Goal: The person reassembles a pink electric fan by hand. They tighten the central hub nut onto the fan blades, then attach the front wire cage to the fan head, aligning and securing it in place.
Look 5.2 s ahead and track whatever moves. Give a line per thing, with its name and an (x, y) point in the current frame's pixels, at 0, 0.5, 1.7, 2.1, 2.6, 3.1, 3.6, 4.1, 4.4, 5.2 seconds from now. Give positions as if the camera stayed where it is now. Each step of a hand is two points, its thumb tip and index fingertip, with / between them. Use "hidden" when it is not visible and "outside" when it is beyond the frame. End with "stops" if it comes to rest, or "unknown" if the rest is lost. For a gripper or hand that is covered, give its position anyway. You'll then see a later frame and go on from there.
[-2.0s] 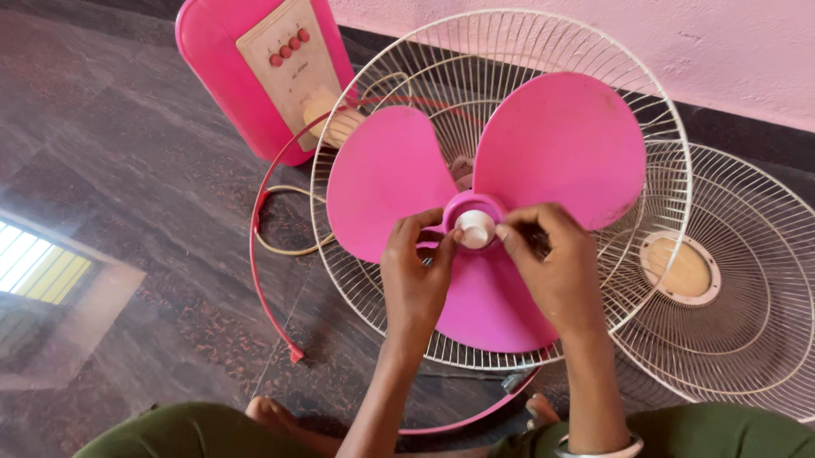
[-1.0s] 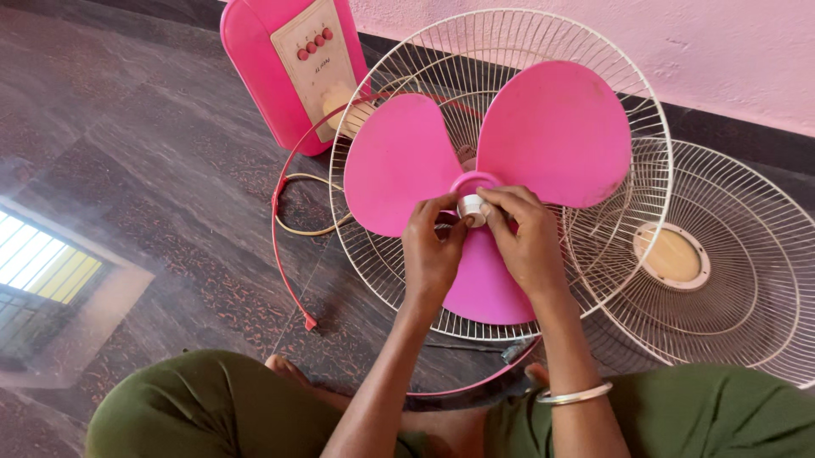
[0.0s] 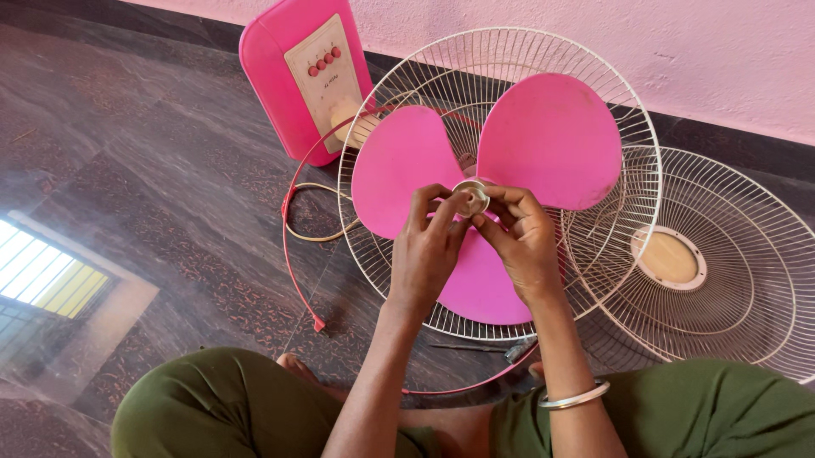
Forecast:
white hub nut: (471, 197) (466, 198) (346, 319) stops
pink three-blade fan propeller: (475, 202) (475, 202) (477, 197) (483, 195) (477, 197) (486, 199) (487, 199) (489, 199) (487, 198) (492, 192)
left hand: (466, 220)/(465, 196) (452, 223)/(444, 177) (444, 203)/(453, 186) (466, 221)/(469, 207) (438, 197)/(431, 189) (463, 206)/(454, 197) (468, 209)/(455, 204) (469, 206)/(456, 192) (488, 209)/(478, 192) (491, 216)/(492, 194)
right hand: (476, 219)/(484, 191) (481, 210)/(482, 191) (341, 320)/(327, 296) (341, 317)/(335, 298) (476, 211)/(465, 202) (504, 201)/(517, 191) (506, 194)/(519, 192) (512, 198)/(522, 195) (558, 154)/(572, 112) (605, 153)/(607, 87)

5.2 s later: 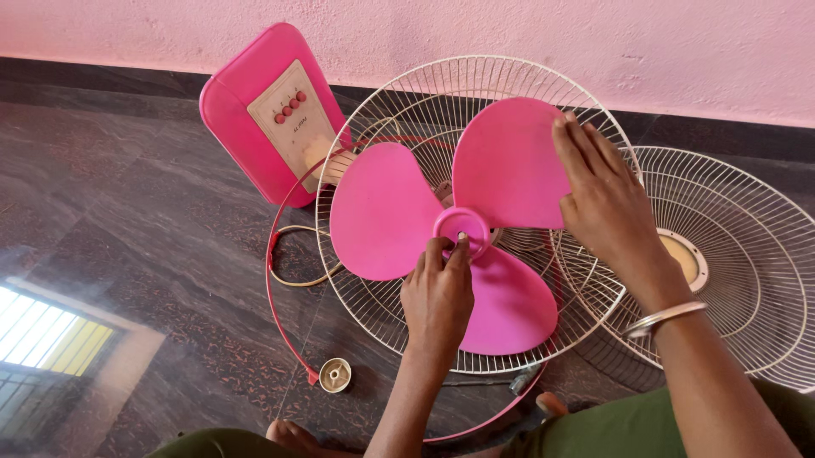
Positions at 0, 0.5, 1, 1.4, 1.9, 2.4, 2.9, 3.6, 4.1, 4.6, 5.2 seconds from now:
white hub nut: (335, 375) (335, 375) (335, 375) (335, 375) (345, 376) (385, 323) (438, 253) (464, 231) (467, 228) (451, 229) (449, 229)
left hand: (461, 259)/(460, 236) (462, 258)/(461, 236) (455, 261)/(456, 242) (426, 240)/(429, 232) (364, 374)/(321, 326) (358, 352)/(348, 321) (423, 249)/(437, 232) (462, 256)/(451, 248) (431, 241)/(416, 218) (432, 231)/(428, 216) (434, 233)/(427, 217)
right hand: (570, 184)/(560, 120) (581, 174)/(568, 132) (546, 239)/(557, 239) (541, 241)/(553, 243) (475, 259)/(478, 249) (482, 258)/(480, 247) (458, 266)/(443, 233) (484, 242)/(469, 216) (466, 248)/(462, 212) (452, 251)/(439, 223) (450, 249)/(434, 218)

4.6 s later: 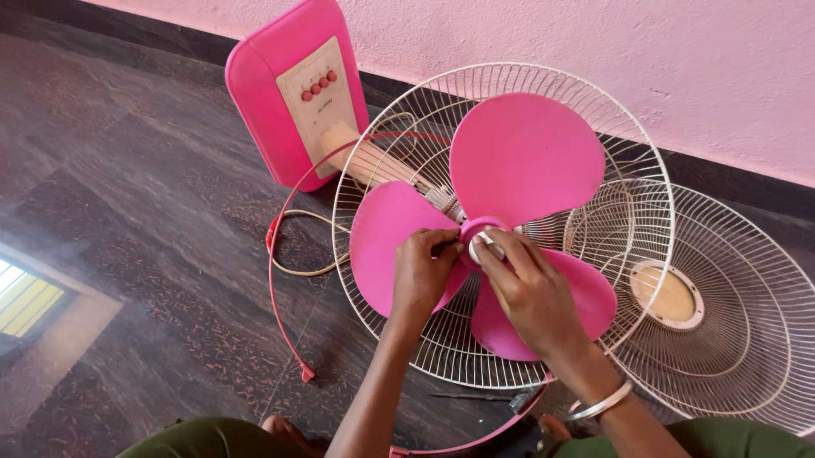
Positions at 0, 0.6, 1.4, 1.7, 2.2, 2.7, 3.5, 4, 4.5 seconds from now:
left hand: (461, 245)/(457, 229) (461, 247)/(455, 230) (473, 252)/(470, 234) (476, 254)/(463, 253) (482, 254)/(463, 260) (481, 261)/(474, 242) (487, 256)/(466, 259) (487, 253)/(466, 246) (484, 256)/(471, 242)
right hand: (487, 271)/(479, 240) (485, 268)/(474, 234) (479, 267)/(493, 243) (487, 268)/(475, 236) (491, 273)/(497, 238) (491, 274)/(491, 231) (491, 274)/(504, 235) (493, 273)/(490, 230) (495, 274)/(485, 237)

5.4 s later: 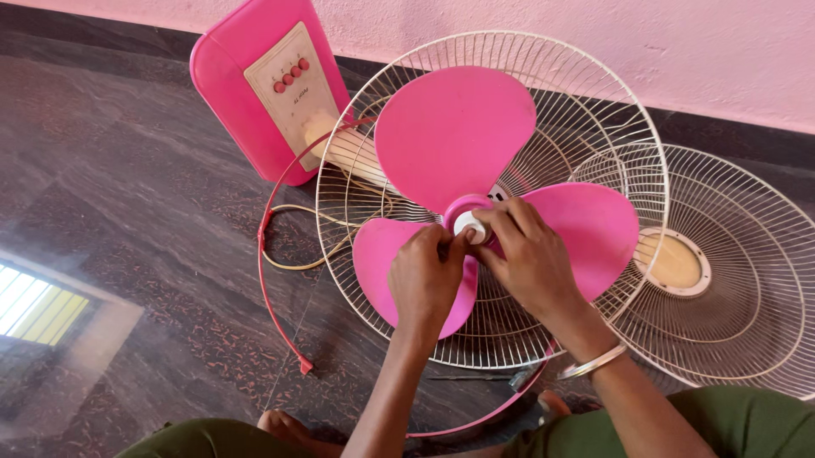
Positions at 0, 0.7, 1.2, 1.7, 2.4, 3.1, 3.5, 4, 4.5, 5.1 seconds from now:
left hand: (465, 236)/(449, 251) (465, 238)/(448, 257) (468, 233)/(450, 248) (462, 228)/(445, 238) (466, 227)/(445, 242) (466, 227)/(450, 229) (462, 235)/(455, 215) (462, 240)/(452, 228) (463, 239)/(464, 213) (445, 241)/(462, 213)
right hand: (471, 253)/(475, 215) (474, 251)/(474, 219) (476, 252)/(484, 216) (471, 257)/(473, 217) (479, 252)/(477, 213) (471, 251)/(483, 216) (472, 253)/(485, 215) (486, 245)/(486, 213) (479, 247)/(486, 212) (473, 251)/(485, 215)

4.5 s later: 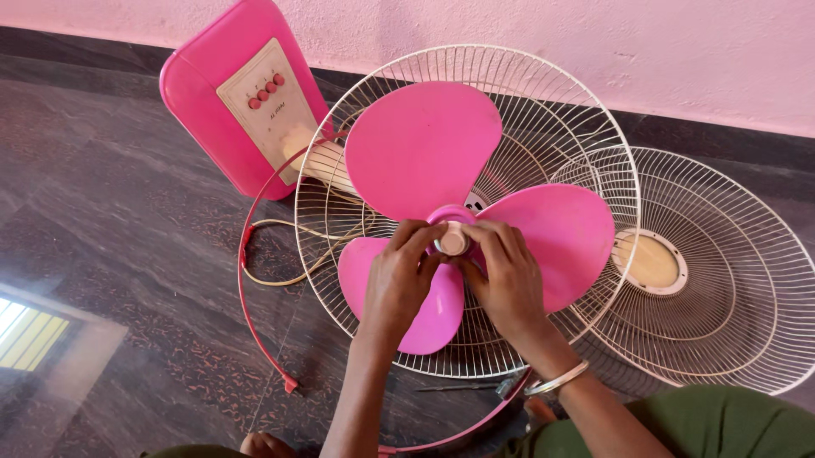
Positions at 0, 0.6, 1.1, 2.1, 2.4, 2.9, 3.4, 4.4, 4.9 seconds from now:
left hand: (443, 254)/(442, 228) (425, 256)/(440, 228) (435, 258)/(427, 240) (443, 260)/(439, 233) (447, 259)/(434, 246) (448, 259)/(436, 239) (449, 256)/(424, 250) (448, 256)/(429, 243) (459, 253)/(433, 247)
right hand: (459, 262)/(464, 227) (453, 266)/(463, 230) (457, 267)/(462, 221) (456, 267)/(459, 225) (460, 262)/(462, 228) (460, 262)/(455, 224) (458, 262)/(451, 223) (456, 265)/(460, 226) (462, 267)/(449, 221)

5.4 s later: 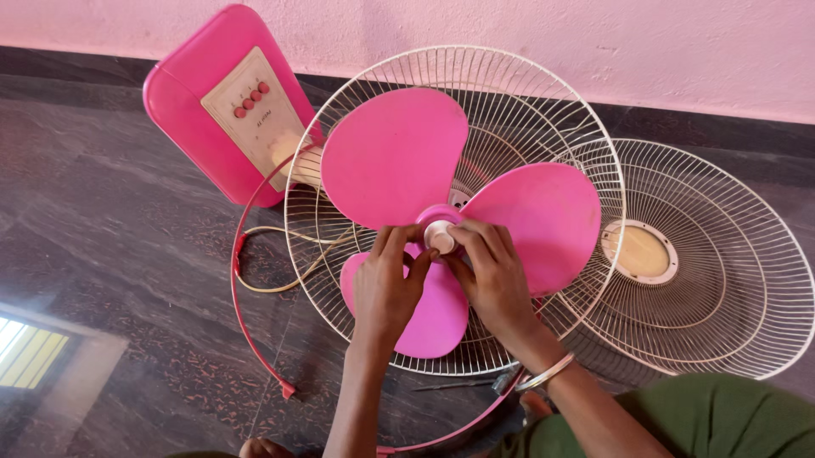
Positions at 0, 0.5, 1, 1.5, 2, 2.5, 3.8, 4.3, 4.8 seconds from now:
left hand: (435, 253)/(419, 235) (443, 253)/(419, 248) (438, 254)/(436, 230) (444, 259)/(419, 246) (441, 253)/(428, 238) (415, 250)/(408, 229) (439, 254)/(422, 251) (442, 255)/(430, 235) (432, 255)/(414, 237)

